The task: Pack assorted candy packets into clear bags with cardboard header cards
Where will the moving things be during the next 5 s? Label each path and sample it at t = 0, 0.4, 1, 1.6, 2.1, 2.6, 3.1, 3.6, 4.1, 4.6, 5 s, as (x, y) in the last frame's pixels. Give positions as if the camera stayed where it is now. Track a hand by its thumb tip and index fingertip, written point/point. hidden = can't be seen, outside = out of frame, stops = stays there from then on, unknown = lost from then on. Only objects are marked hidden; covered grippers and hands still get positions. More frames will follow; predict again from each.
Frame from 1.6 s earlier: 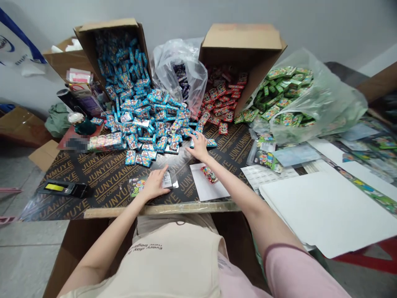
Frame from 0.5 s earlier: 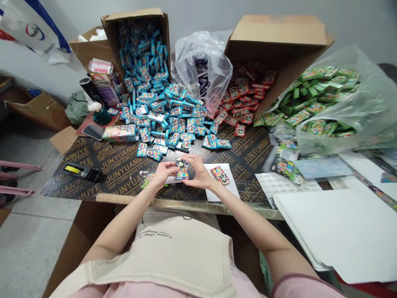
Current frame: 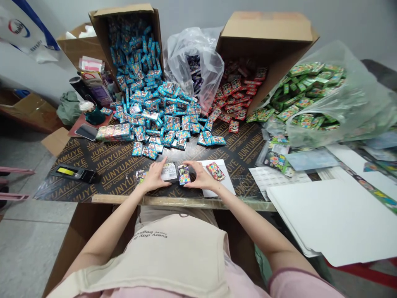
clear bag with printed header card: (158, 174) (161, 174) (163, 178) (164, 175) (161, 176) (168, 174) (166, 181) (167, 180) (165, 180) (166, 178) (160, 179)
red candy packet: (234, 126) (234, 126) (238, 123) (198, 175) (190, 168) (185, 169) hidden hidden hidden hidden hidden
green candy packet: hidden hidden hidden hidden hidden hidden hidden hidden (239, 150) (223, 158) (192, 172)
small bunch of green candy packets: hidden hidden hidden hidden hidden hidden hidden (258, 114) (237, 153) (242, 154) (242, 154)
left hand: (170, 184)/(167, 156) (169, 185)/(168, 156) (172, 184)/(175, 162) (196, 168)/(192, 171) (176, 185)/(174, 161) (172, 183)/(170, 156) (176, 183)/(177, 166) (175, 184)/(177, 169) (177, 183)/(177, 168) (185, 174)/(181, 163) (192, 174)/(186, 168)
right hand: (184, 184)/(182, 164) (180, 184)/(180, 162) (226, 127)/(235, 120) (194, 157)/(193, 163) (189, 177)/(188, 160) (184, 180)/(188, 158) (240, 126)/(252, 118) (252, 114)/(269, 109) (234, 152)/(246, 141) (227, 160)/(223, 157) (198, 181)/(200, 157)

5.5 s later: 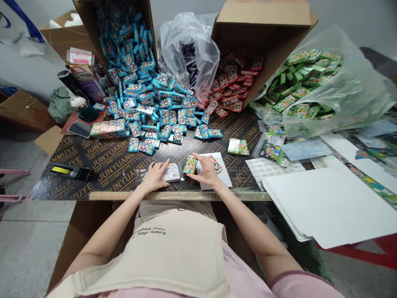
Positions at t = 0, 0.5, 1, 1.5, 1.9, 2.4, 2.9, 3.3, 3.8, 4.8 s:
clear bag with printed header card: (160, 174) (164, 162) (172, 174) (174, 178) (181, 180) (187, 175) (181, 174) stops
green candy packet: (190, 166) (179, 151) hidden hidden hidden hidden hidden hidden hidden hidden
white label sheet: (214, 171) (214, 171) (214, 171) (214, 171) (214, 171) (212, 171) (203, 150) (199, 152) (195, 156) (194, 163)
left hand: (170, 185)/(169, 159) (174, 170)/(165, 147) (170, 152)/(170, 154) (177, 156)/(173, 155) (179, 159)/(175, 161) (176, 155)/(178, 156) (190, 147)/(188, 153) (195, 157)/(193, 155) (192, 159)/(186, 151) (188, 160)/(184, 161)
right hand: (189, 174)/(192, 154) (184, 159)/(193, 140) (185, 146)/(190, 138) (186, 154)/(186, 153) (185, 157)/(187, 157) (213, 151)/(210, 148) (219, 153)/(218, 157) (215, 163)/(222, 148) (209, 162)/(218, 144) (204, 163)/(205, 163)

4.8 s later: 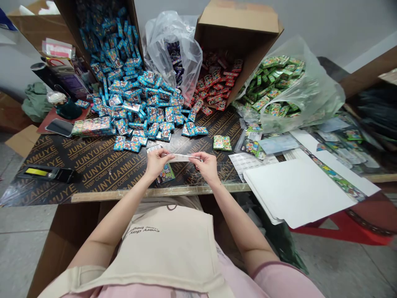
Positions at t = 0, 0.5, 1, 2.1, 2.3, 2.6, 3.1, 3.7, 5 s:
clear bag with printed header card: (163, 169) (163, 169) (163, 169) (163, 169) (163, 169) (163, 169) (163, 161) (159, 168) (149, 169)
white label sheet: (180, 157) (178, 167) (182, 167) (198, 172) (199, 172) (201, 173) (197, 173) stops
red candy packet: (198, 164) (200, 160) (201, 158) (207, 162) stops
left hand: (174, 155)/(171, 156) (170, 160)/(166, 161) (172, 155)/(169, 158) (188, 164)/(186, 162) (187, 163)/(187, 161) (182, 160)/(183, 153) (154, 145)/(155, 145) (161, 147)/(160, 148) (167, 151)/(161, 154)
right hand: (189, 157)/(190, 158) (189, 157)/(194, 150) (199, 160)/(203, 149) (193, 158)/(191, 154) (188, 160)/(184, 151) (189, 159)/(186, 150) (188, 152)/(194, 136) (171, 141)/(184, 120) (163, 150)/(161, 125)

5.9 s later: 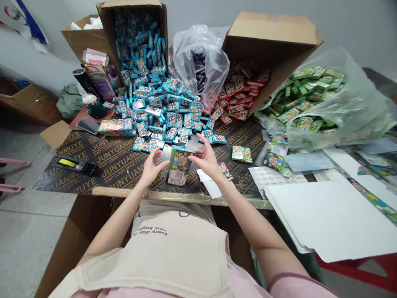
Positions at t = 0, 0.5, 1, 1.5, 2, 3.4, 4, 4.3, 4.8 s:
clear bag with printed header card: (179, 166) (177, 174) (177, 174) (177, 174) (179, 174) (176, 176) (129, 130) (114, 123) (116, 122)
left hand: (170, 163)/(165, 152) (176, 159)/(173, 157) (172, 160)/(173, 158) (173, 160)/(174, 157) (177, 160)/(176, 162) (178, 163)/(173, 165) (130, 138)/(132, 131) (124, 131)/(127, 127) (134, 133)/(131, 122)
right hand: (187, 156)/(196, 135) (184, 155)/(189, 141) (184, 157)/(190, 142) (183, 158)/(189, 143) (186, 158)/(192, 147) (175, 162)/(179, 157) (189, 155)/(186, 155) (181, 165)/(180, 165) (256, 150)/(264, 147)

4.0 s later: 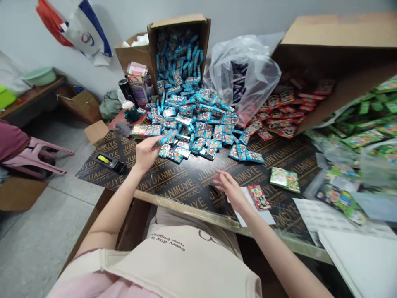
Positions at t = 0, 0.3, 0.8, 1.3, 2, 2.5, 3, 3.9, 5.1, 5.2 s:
clear bag with printed header card: (163, 139) (146, 130) stops
clear bag with printed header card: hidden hidden hidden (347, 194) (365, 197) (260, 165) (198, 172) (208, 194) (206, 187) (208, 188)
left hand: (161, 146)/(164, 140) (154, 138)/(157, 134) (164, 141)/(162, 130) (183, 163)/(181, 155) (181, 171)/(180, 162) (211, 173)/(188, 145) (187, 162)/(205, 156) (212, 194)/(225, 188) (208, 181)/(204, 186) (207, 180)/(199, 188)
right hand: (220, 173)/(216, 172) (211, 183)/(208, 181) (308, 180)/(322, 177) (313, 190)/(324, 186) (335, 195)/(342, 197) (308, 175)/(305, 174) (209, 192)/(209, 189) (227, 173)/(223, 172) (212, 178)/(209, 171) (211, 177)/(209, 173)

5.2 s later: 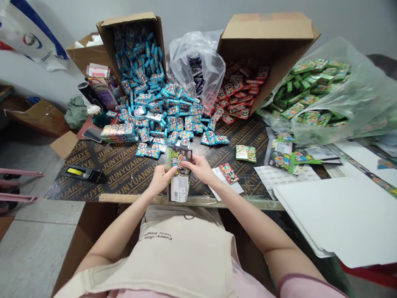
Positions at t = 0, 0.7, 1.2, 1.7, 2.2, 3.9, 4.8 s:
clear bag with printed header card: (180, 174) (188, 172) (188, 179) (188, 180) (190, 181) (137, 182) (149, 178)
blue candy packet: (154, 153) (154, 153) (154, 153) (154, 153) (154, 153) (157, 174) (177, 169)
left hand: (178, 167)/(173, 176) (182, 171)/(182, 163) (180, 164)/(182, 164) (186, 169)/(184, 165) (188, 169)/(185, 168) (161, 165)/(160, 170) (166, 185)/(171, 166)
right hand: (180, 163)/(179, 161) (186, 163)/(187, 158) (192, 160)/(192, 159) (194, 165)/(192, 164) (193, 169)/(191, 168) (161, 184)/(162, 158) (178, 176)/(178, 160)

